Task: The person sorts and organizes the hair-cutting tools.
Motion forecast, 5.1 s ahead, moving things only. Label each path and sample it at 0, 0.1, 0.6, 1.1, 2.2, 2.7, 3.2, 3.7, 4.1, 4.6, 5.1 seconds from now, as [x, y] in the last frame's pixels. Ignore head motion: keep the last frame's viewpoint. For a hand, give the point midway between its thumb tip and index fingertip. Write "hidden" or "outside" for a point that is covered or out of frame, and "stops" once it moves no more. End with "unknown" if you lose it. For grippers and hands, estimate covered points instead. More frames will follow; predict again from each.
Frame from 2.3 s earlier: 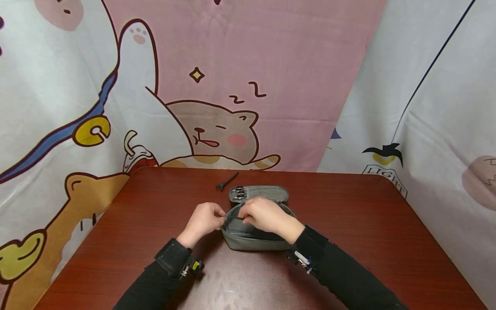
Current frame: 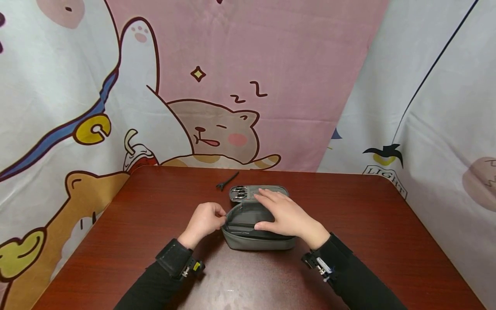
left hand: [227, 220] [227, 220] [227, 220] [227, 220] [228, 220] [227, 220] [226, 204] [225, 190] [223, 184] stops
right hand: [257, 212] [261, 210] [278, 203] [290, 204] [294, 210] stops

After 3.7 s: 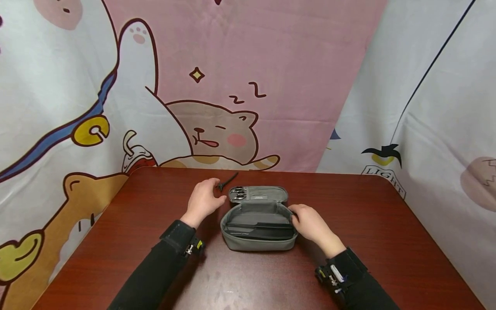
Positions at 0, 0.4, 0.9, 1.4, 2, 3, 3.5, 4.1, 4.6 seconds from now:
long black hair clip: [227, 182] [227, 182] [227, 182] [227, 182] [228, 181] [228, 181] [227, 183] [227, 177] [232, 172]
left hand: [224, 190] [222, 185] [222, 183] [224, 186] [225, 189] [224, 189] [222, 189] [221, 185] [225, 180]

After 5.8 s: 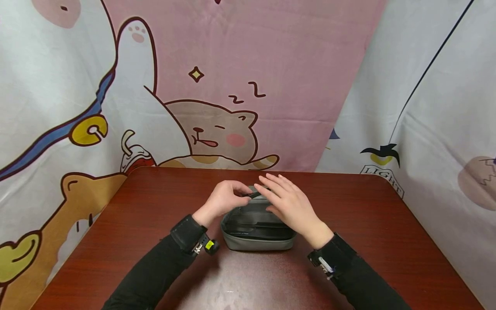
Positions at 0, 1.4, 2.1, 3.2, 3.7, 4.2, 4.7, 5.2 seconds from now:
long black hair clip: [253, 195] [254, 202] [262, 205] [259, 209] [259, 210] [258, 217] [264, 217] [264, 217]
left hand: [253, 198] [260, 199] [243, 198] [233, 219] [230, 217] [231, 217] [231, 216] [233, 205]
right hand: [264, 198] [269, 204] [270, 207] [264, 210] [263, 212] [261, 213] [263, 207] [277, 195]

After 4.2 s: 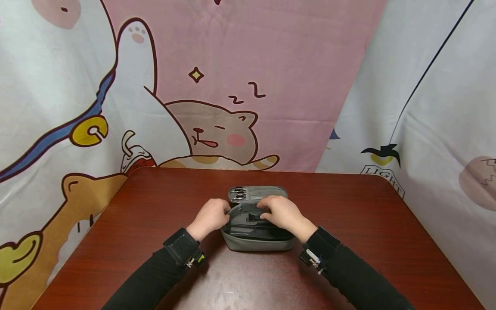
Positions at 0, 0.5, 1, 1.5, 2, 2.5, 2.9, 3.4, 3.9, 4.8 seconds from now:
left hand: [231, 218] [231, 217] [233, 205] [227, 195] [228, 193] [232, 195] stops
right hand: [261, 213] [264, 208] [277, 196] [286, 190] [291, 186] [291, 190] [289, 194] [288, 196] [288, 195] [289, 187]

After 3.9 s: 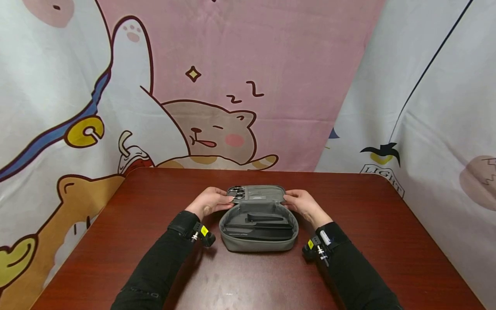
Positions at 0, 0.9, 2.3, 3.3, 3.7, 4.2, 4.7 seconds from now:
left hand: [232, 196] [234, 195] [233, 196] [234, 190] [234, 193] [234, 204] [233, 207]
right hand: [287, 195] [288, 187] [292, 191] [295, 199] [295, 201] [294, 204] [294, 208]

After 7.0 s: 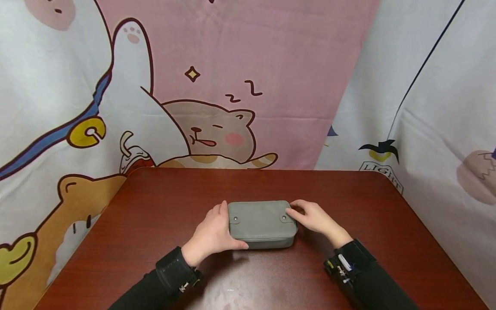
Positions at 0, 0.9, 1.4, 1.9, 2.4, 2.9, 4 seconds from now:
grey zippered tool case: [261, 224] [261, 222] [258, 218] [257, 214] stops
left hand: [238, 223] [235, 223] [234, 209] [236, 199] [236, 194] stops
right hand: [291, 209] [290, 211] [290, 218] [290, 228] [286, 238] [286, 241] [284, 215]

